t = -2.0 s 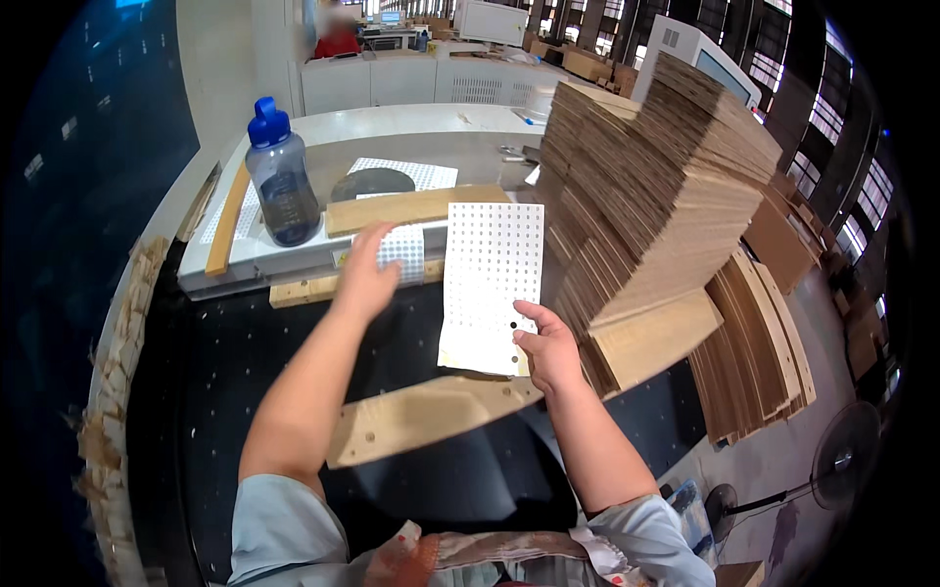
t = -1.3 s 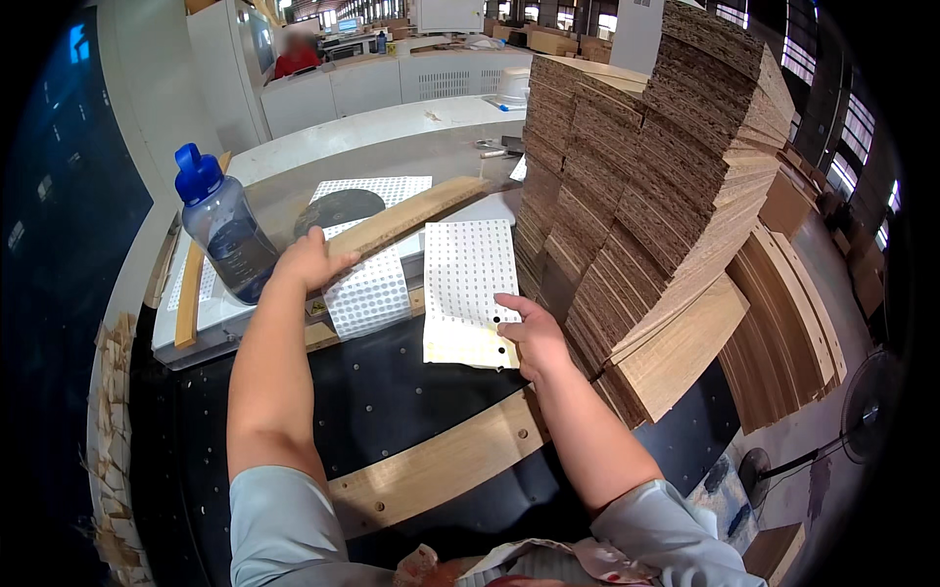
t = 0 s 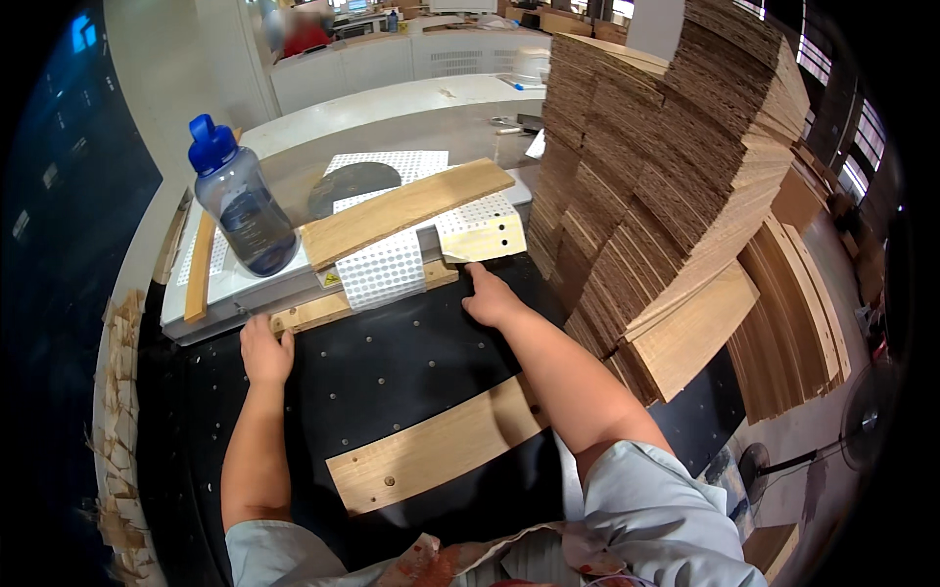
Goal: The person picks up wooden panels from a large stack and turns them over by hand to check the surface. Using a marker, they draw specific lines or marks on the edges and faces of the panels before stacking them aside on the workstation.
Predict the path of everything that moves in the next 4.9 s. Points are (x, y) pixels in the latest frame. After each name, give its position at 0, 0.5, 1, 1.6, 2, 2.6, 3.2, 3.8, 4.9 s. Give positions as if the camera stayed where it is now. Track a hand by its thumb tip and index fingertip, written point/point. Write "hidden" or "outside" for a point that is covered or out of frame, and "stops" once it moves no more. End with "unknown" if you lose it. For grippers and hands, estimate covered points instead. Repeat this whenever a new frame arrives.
wooden panel with drilled holes: (367, 298) (363, 305) (415, 399) (415, 399) (418, 392) (443, 394) stops
left hand: (289, 327)/(275, 315) (275, 336)/(264, 328) (328, 320)/(312, 306) (343, 286)/(334, 283) (369, 429)/(344, 386) (350, 408)/(329, 368) (348, 412)/(328, 370) (344, 413)/(323, 371) (355, 409)/(334, 371)
right hand: (469, 298)/(470, 270) (464, 304)/(466, 276) (471, 296)/(469, 272) (417, 273)/(427, 244) (508, 409)/(501, 372) (590, 490)/(600, 467) (587, 494)/(597, 470) (582, 493)/(592, 470) (594, 486)/(602, 464)

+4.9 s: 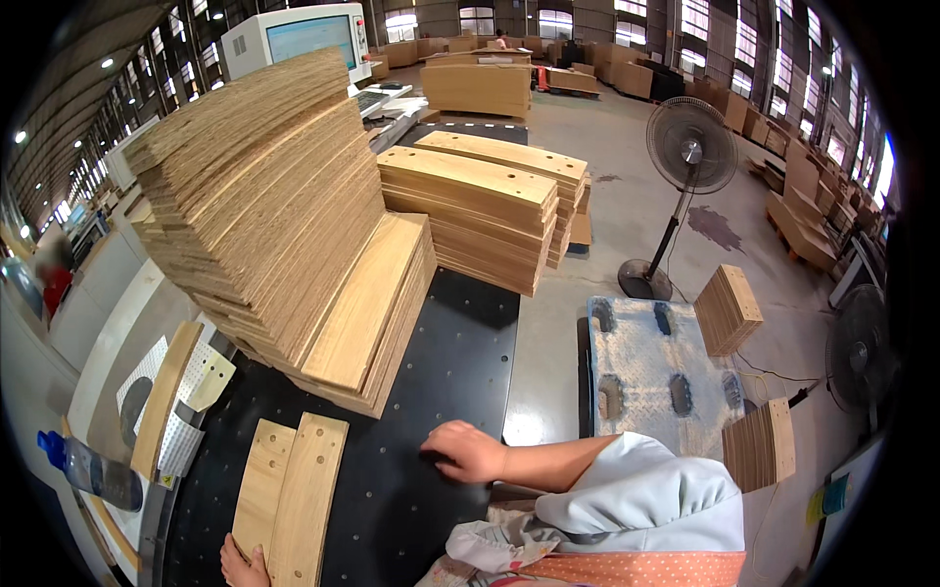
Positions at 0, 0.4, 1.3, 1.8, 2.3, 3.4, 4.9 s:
plain light wooden panel: (364, 298) (364, 298) (371, 297) (369, 291) (375, 292) (370, 466) outside
left hand: (259, 548)/(229, 535) (262, 547)/(232, 534) (317, 371)/(296, 371) (303, 374)/(290, 376) (308, 372)/(305, 380) (320, 566)/(312, 543) outside
right hand: (444, 464)/(427, 447) (445, 467)/(432, 450) (435, 463)/(424, 442) (368, 351)/(384, 331) (360, 356)/(386, 334) (403, 411)/(393, 411) (453, 485)/(435, 467)

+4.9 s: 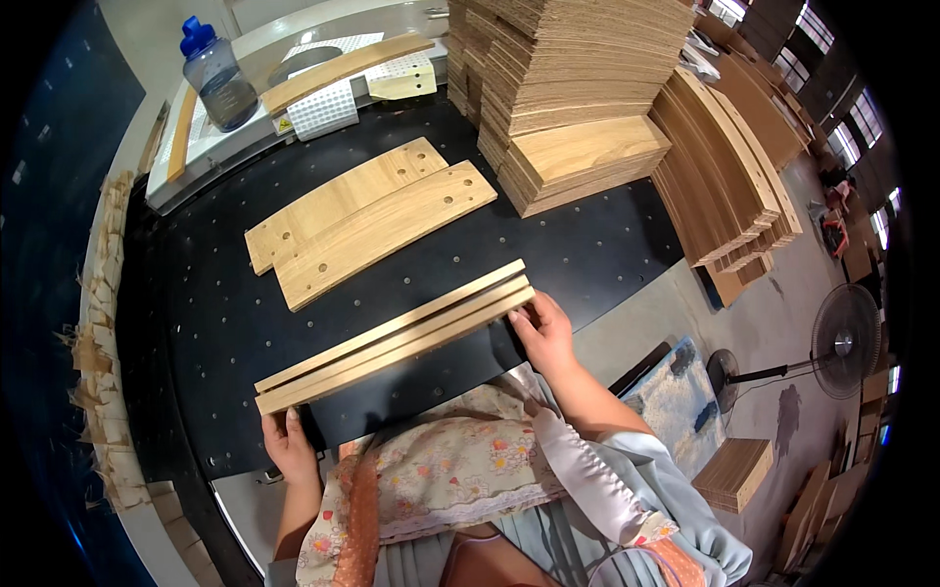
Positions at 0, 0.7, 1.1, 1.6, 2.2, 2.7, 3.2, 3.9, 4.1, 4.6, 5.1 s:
plain light wooden panel: (399, 352) (413, 376) (407, 323) (416, 281) (453, 255) (474, 252) (511, 261) (516, 253) (503, 258) (440, 236) (381, 262)
plain light wooden panel: (395, 342) (405, 362) (383, 306) (378, 263) (300, 260) (312, 260) (315, 259) (308, 288) (302, 289) (369, 269) (350, 268)
left hand: (289, 412)/(271, 392) (292, 430)/(279, 413) (271, 385)/(278, 359) (280, 391)/(296, 342) (283, 278)/(294, 253) (283, 262)/(292, 241) (277, 246)/(292, 230) (259, 281)/(293, 253) (256, 288)/(294, 258) (340, 277)/(343, 233) (347, 264)/(341, 223)
right hand: (512, 317)/(516, 291) (532, 333)/(538, 311) (533, 231)/(507, 230) (448, 255)/(441, 225) (490, 227)/(472, 199) (507, 208)/(486, 191) (513, 185)/(486, 182) (528, 180)/(492, 183) (521, 181)/(478, 188) (439, 172)/(411, 189) (395, 185)/(376, 188)

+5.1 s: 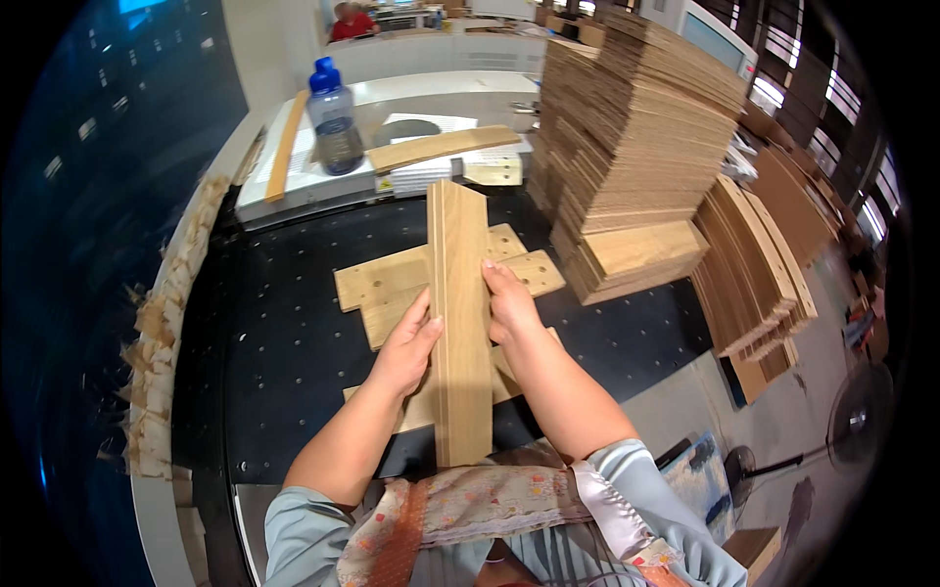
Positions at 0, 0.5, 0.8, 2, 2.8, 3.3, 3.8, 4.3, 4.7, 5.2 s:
plain light wooden panel: (464, 323) (353, 258) (333, 228) (274, 213) (278, 233) (259, 237) stops
plain light wooden panel: (438, 323) (389, 285) (359, 271) (287, 241) hidden hidden hidden hidden hidden hidden
plain light wooden panel: (423, 399) (423, 399) (423, 399) (423, 399) (423, 399) (423, 399) (423, 399) (423, 399) (490, 370) (511, 372)
left hand: (443, 317)/(440, 282) (401, 322)/(379, 253) (352, 295)/(347, 237) (315, 222)/(297, 235) (276, 240)/(284, 243) (289, 228)/(296, 231) (367, 257)/(365, 235) (461, 325)/(464, 282) (475, 404)/(488, 347) (517, 378)/(513, 331)
right hand: (487, 260)/(468, 260) (426, 251)/(420, 250) (397, 250)/(394, 255) (614, 403)/(614, 399) (572, 398)/(572, 397) (561, 397)/(561, 396) (562, 396)/(564, 393) (557, 397)/(562, 389) (593, 356)/(607, 335) (578, 293)/(590, 266)

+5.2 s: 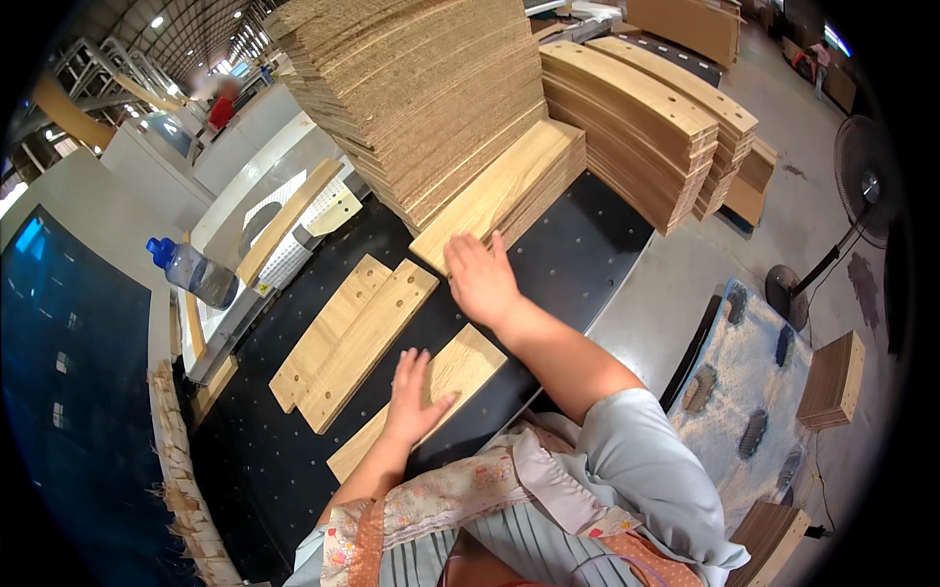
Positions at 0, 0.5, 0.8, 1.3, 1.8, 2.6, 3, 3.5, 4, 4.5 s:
plain light wooden panel: (419, 404) (426, 415) (403, 417) (403, 410) (391, 421) (407, 408) (395, 377) (390, 376) (304, 399) (324, 403)
plain light wooden panel: (492, 194) (412, 359) (411, 427) (408, 418) (398, 434) (415, 422) (418, 384) (429, 392) (457, 359) (381, 372)
left hand: (450, 391)/(422, 351) (344, 420)/(344, 400) (330, 470)/(329, 465) (360, 488)/(332, 468) (338, 496)/(305, 483) (385, 458)/(366, 445) (387, 437)/(387, 431) (373, 439)/(392, 439) (311, 429)/(337, 416) (331, 411)/(377, 390)
right hand: (457, 279)/(450, 247) (478, 356)/(471, 331) (500, 349)/(503, 325) (497, 358)/(495, 325) (495, 371)/(493, 336) (514, 376)/(510, 353) (452, 445)/(447, 418) (439, 447)/(423, 414) (479, 376)/(469, 349) (402, 374)/(383, 361)

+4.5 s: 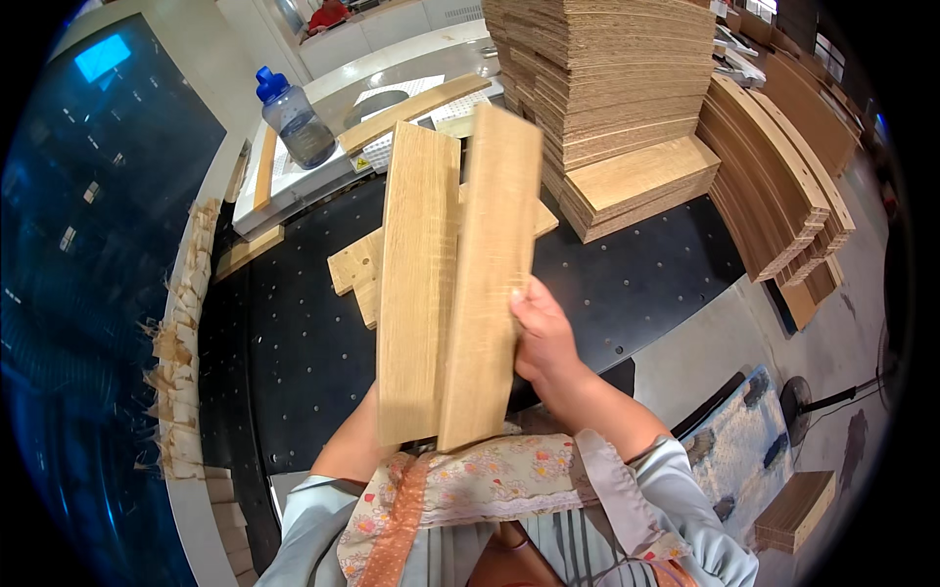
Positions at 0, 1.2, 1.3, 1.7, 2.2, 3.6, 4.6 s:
plain light wooden panel: (416, 286) (461, 289) (465, 297) hidden hidden hidden hidden
plain light wooden panel: (492, 279) (481, 313) (485, 319) (477, 335) (456, 353) (403, 365) (397, 367)
left hand: (409, 301)/(469, 299) (428, 361)/(434, 320) (427, 362)/(426, 315) (445, 403)/(451, 325) (438, 404)/(438, 342) (397, 404)/(395, 353) (390, 408)/(390, 356)
right hand: (516, 289)/(496, 270) (487, 328)/(480, 304) (481, 339)/(476, 315) (476, 364)/(466, 352) (547, 359)/(543, 344) (537, 375)/(526, 342) (533, 380)/(519, 345)

